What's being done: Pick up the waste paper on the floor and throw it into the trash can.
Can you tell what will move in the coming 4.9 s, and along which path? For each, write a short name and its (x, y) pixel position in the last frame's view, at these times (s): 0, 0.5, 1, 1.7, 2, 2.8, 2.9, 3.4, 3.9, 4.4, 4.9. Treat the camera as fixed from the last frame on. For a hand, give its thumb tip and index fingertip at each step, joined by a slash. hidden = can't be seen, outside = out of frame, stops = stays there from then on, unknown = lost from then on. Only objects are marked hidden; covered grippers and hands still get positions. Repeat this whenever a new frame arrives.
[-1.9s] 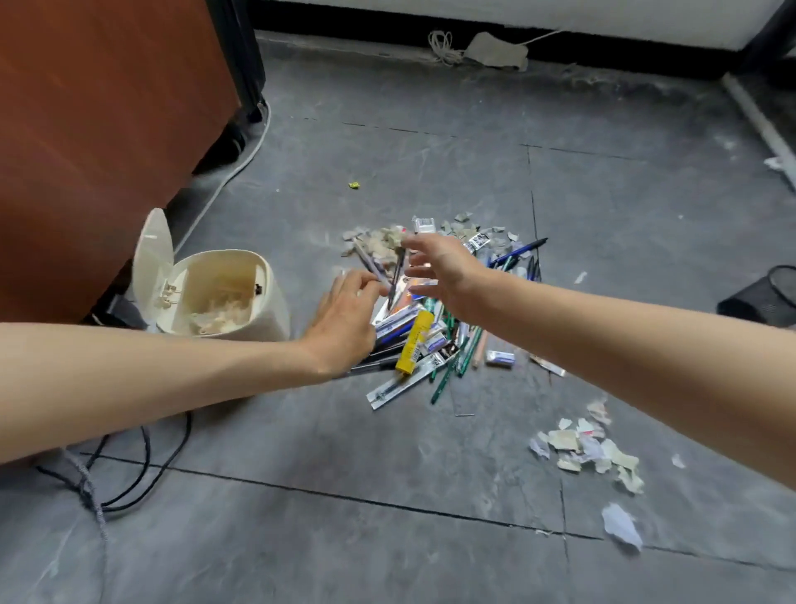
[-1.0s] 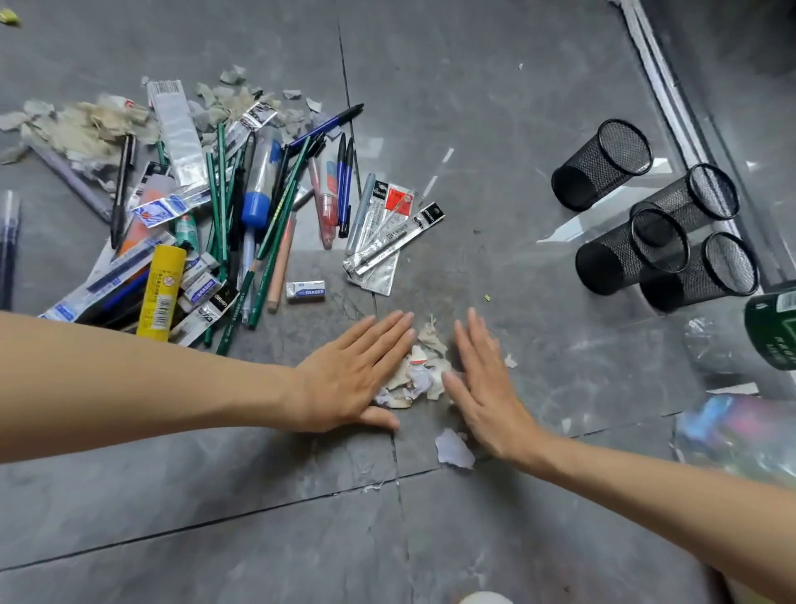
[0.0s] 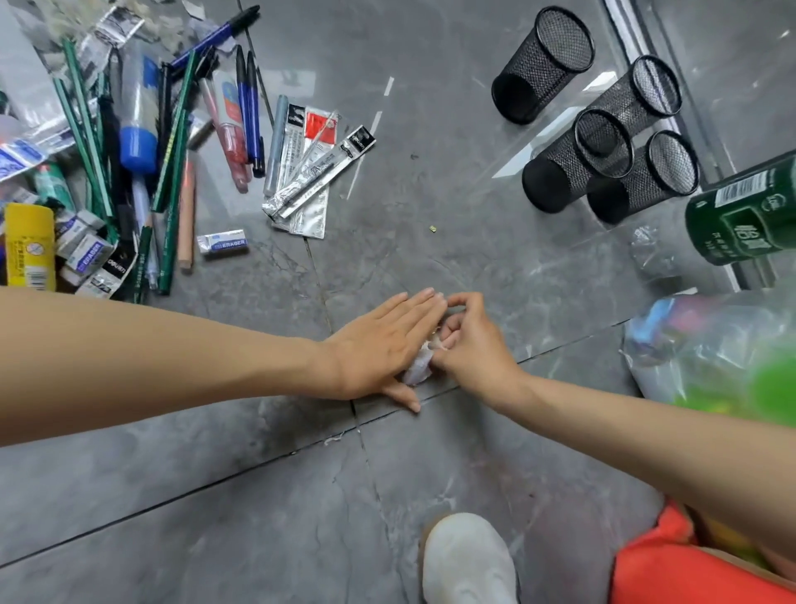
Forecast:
small bunch of white paper scraps: (423, 359) (435, 379) (413, 312) (309, 271) (295, 256) (153, 203) (116, 193) outside hidden outside outside
left hand: (427, 406)/(436, 297) (420, 362)/(443, 365) (402, 314)/(426, 305) (308, 289)/(322, 275) (293, 271)/(304, 247) (145, 235)/(156, 211) (110, 228)/(123, 207) outside unknown
right hand: (425, 351)/(441, 304) (478, 335)/(475, 308) (467, 353)/(467, 334) (392, 335)/(399, 330) (397, 321)/(396, 323) (287, 325)/(279, 329) (288, 311)/(277, 314) outside unknown

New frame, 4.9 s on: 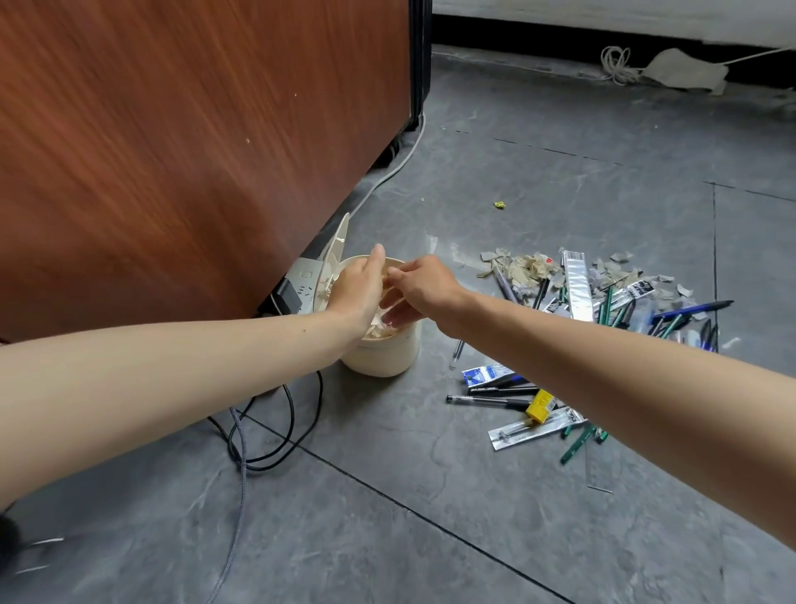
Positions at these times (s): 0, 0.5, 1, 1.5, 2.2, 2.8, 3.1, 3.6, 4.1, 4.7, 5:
orange highlighter: (589, 338) (589, 338) (589, 338) (589, 338) (589, 338) (586, 353) (616, 362) (672, 377) (684, 407) (641, 439) (613, 422)
green and white glue stick: (580, 355) (580, 355) (580, 355) (580, 355) hidden hidden (617, 343) (663, 431) (690, 453) (656, 478) (642, 464)
silver refill packet with black label: hidden hidden hidden hidden (555, 361) (555, 361) (562, 361) (571, 340) (634, 330) (568, 427) (590, 414)
refill packet with blue label: hidden hidden (574, 330) (610, 353) hidden hidden hidden (615, 368) stops
left hand: (377, 245)/(394, 270) (502, 335)/(510, 314) (537, 381)/(559, 350) (538, 399)/(548, 413) (506, 376)/(523, 379) (534, 406)/(535, 405) (530, 370)/(553, 372) (576, 388)/(582, 388) (615, 337)/(617, 327) (571, 428)/(572, 396) (632, 465)/(620, 461)
right hand: (389, 269)/(381, 292) (550, 338)/(527, 324) (602, 374)/(573, 315) (629, 410)/(610, 415) (570, 372)/(556, 353) (554, 371)/(582, 343) (586, 363)/(598, 343) (638, 370)/(627, 373) (655, 373)/(645, 403) (635, 401)/(623, 434) (627, 382)/(605, 417)

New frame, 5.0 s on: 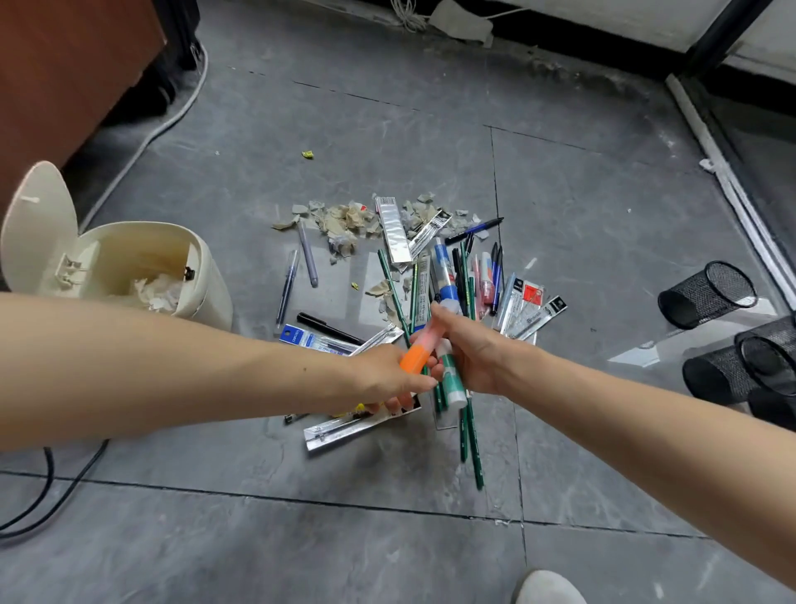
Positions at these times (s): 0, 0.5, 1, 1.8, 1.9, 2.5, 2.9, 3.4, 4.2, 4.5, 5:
orange highlighter: (423, 346) (404, 368) (436, 408) stops
green and white glue stick: (450, 375) (446, 381) (424, 368) (426, 423) stops
yellow glue stick: (361, 407) (361, 407) (361, 407) (369, 417) (366, 432) hidden hidden hidden hidden hidden hidden
clear glue bottle with blue cap: (443, 275) (443, 275) (443, 275) (443, 275) (443, 275) (443, 263) (445, 293) (469, 341) (477, 411) (476, 418) (476, 418)
silver refill packet with black label: (374, 345) (374, 345) (374, 345) (389, 321) (390, 320) (379, 340) (372, 348) (385, 354) (368, 347) (399, 354) (393, 358)
refill packet with blue label: (420, 296) (420, 296) (420, 296) (420, 296) (420, 296) (420, 296) (454, 335) (498, 381) (487, 394) stops
blue and black ballpoint pen: (363, 351) (363, 351) (363, 351) (363, 351) (363, 351) (363, 351) (363, 351) (363, 351) (363, 351) (394, 356) (387, 368)
left hand: (437, 379)/(430, 378) (419, 371)/(386, 369) (436, 370)/(428, 384) (388, 349)/(384, 347) (375, 345)/(374, 331) (370, 369)/(365, 350) (356, 364)/(359, 357) (384, 354)/(375, 349) (434, 373)/(450, 371) (385, 340)/(380, 332) (393, 354)/(387, 350)
right hand: (428, 308)/(416, 344) (444, 362)/(418, 332) (452, 341)/(432, 332) (469, 371)/(486, 371) (478, 348)/(490, 348) (405, 293)/(437, 255) (439, 309)/(455, 263) (467, 372)/(453, 337) (484, 393)/(479, 375) (445, 342)/(449, 343) (448, 381)/(433, 360)

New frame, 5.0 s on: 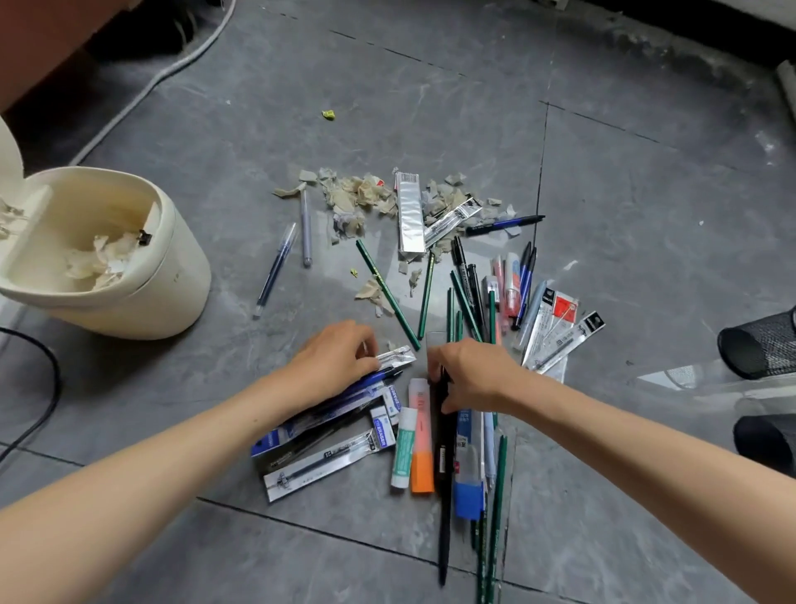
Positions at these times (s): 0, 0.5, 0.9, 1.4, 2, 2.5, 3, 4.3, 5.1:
silver refill packet with red label: (409, 214) (409, 214) (409, 214) (409, 214) (409, 214) (409, 214) (409, 214) (409, 214) (404, 195)
silver refill packet with black label: (379, 365) (392, 375) (386, 369) (371, 356) (340, 357) (336, 346) hidden (353, 374) (353, 374)
green pencil: (387, 294) (387, 294) (387, 294) (387, 294) (387, 294) (387, 294) (387, 294) (434, 283) (480, 336)
green pencil: (425, 296) (425, 296) (425, 296) (425, 296) (425, 296) (425, 296) (425, 296) (435, 263) (491, 322)
blue and black ballpoint pen: (361, 384) (368, 378) (374, 374) (355, 349) (317, 339) (318, 335) (335, 364) (317, 380) (317, 380)
left hand: (381, 359)/(376, 353) (397, 353)/(401, 356) (393, 352)/(385, 345) (372, 350)/(367, 344) (336, 343)/(332, 339) (306, 347)/(321, 301) (324, 357)/(341, 322) (389, 251)/(380, 249) (391, 244)/(384, 229)
right hand: (441, 401)/(428, 373) (453, 346)/(447, 342) (422, 343)/(420, 341) (410, 326)/(406, 323) (379, 337)/(365, 317) (375, 329)/(366, 318) (360, 348)/(371, 350) (425, 321)/(433, 333) (463, 359)/(468, 355)

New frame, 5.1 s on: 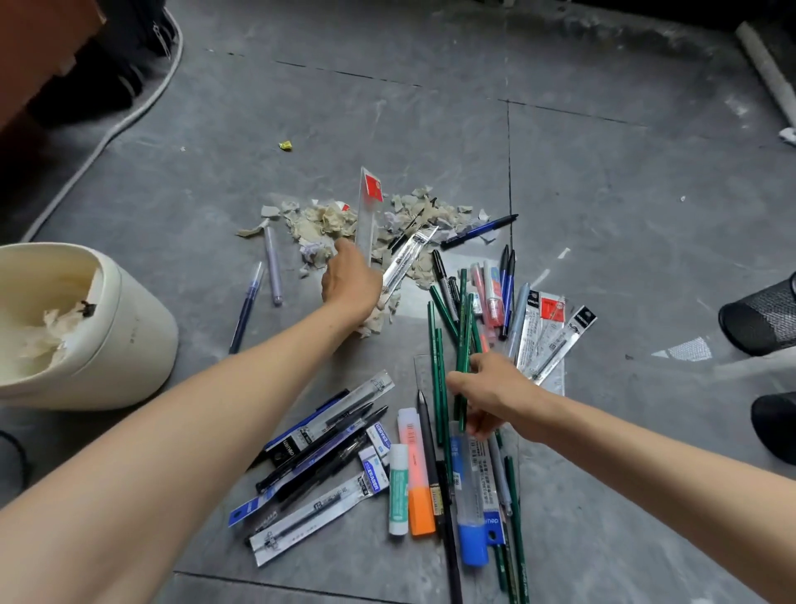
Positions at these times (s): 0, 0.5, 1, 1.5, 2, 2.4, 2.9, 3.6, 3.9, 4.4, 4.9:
silver refill packet with red label: (368, 218) (402, 219) (400, 226) (399, 264) (472, 396) (494, 415) (516, 432) stops
narrow refill packet with black label: (408, 258) (415, 250) (411, 240) (410, 308) (478, 447) (474, 407) stops
lilac pen: (272, 264) (272, 264) (272, 264) (272, 264) (272, 264) (272, 264) (272, 264) (284, 381) (289, 368) stops
blue gel pen with clear cap: (246, 309) (246, 309) (246, 309) (246, 309) (246, 309) (246, 309) (242, 292) (265, 308) (276, 315) stops
slim black pen: (404, 230) (404, 230) (404, 230) (404, 230) (404, 230) (404, 230) (404, 230) (404, 230) (409, 214) (406, 224) (395, 210)
large pile of beige paper scraps: (323, 225) (323, 225) (323, 225) (323, 225) (323, 225) (323, 225) (323, 225) (323, 225) (323, 225) (352, 205) (375, 216)
green pencil: (464, 355) (466, 317) (472, 322) (461, 332) (447, 321) stops
green pencil: (468, 342) (478, 320) (483, 326) (473, 330) hidden hidden hidden hidden hidden hidden hidden
left hand: (362, 270)/(353, 256) (394, 266)/(380, 256) (393, 273)/(387, 273) (406, 317)/(392, 314) (481, 424)/(465, 433) (431, 367)/(407, 395) (279, 266)/(251, 262) (295, 344)/(278, 355) (295, 255)/(273, 235) (348, 223)/(330, 209) (354, 199)/(351, 190)
right hand: (450, 381)/(457, 374) (497, 380)/(488, 381) (508, 388)/(496, 387) (475, 377)/(472, 380) (480, 476)/(510, 478) (497, 401)/(502, 419) (421, 341)/(435, 363) (340, 301)/(356, 283) (401, 241)/(398, 231) (404, 227)/(405, 231) (405, 237)/(408, 238)

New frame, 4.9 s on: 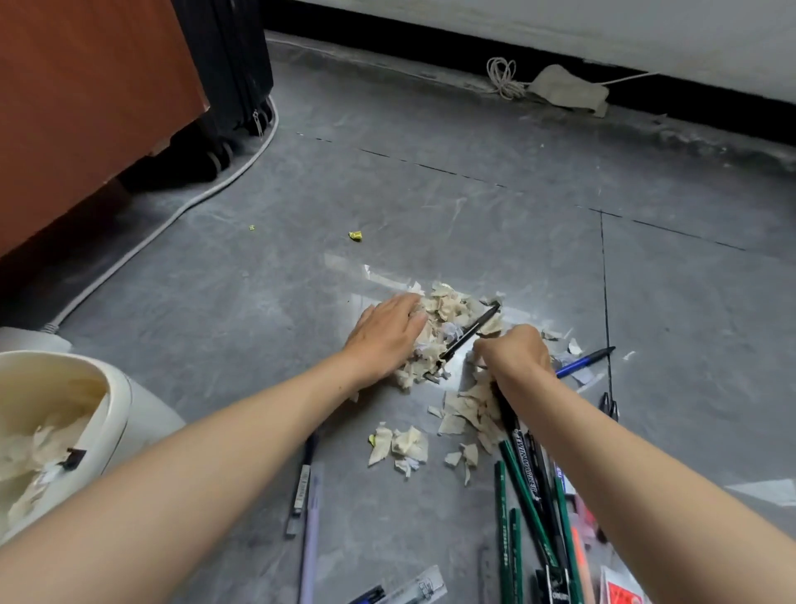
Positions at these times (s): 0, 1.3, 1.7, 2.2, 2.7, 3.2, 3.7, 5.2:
slim black pen: (470, 331) (524, 397) (558, 453) (554, 460) outside hidden hidden hidden
large pile of beige paper scraps: (442, 326) (444, 356) stops
green pencil: (527, 501) (527, 501) (527, 501) (527, 501) (543, 560) outside outside outside
left hand: (423, 310)/(418, 294) (394, 455)/(411, 467) (440, 483)/(472, 481) (498, 536)/(545, 511) (482, 538)/(531, 531) (518, 532)/(541, 481) (534, 512)/(582, 465) (548, 479)/(556, 467)
right hand: (476, 361)/(480, 364) (501, 432)/(504, 426) (546, 493)/(558, 496) (536, 501)/(567, 509) outside outside outside (608, 559)/outside

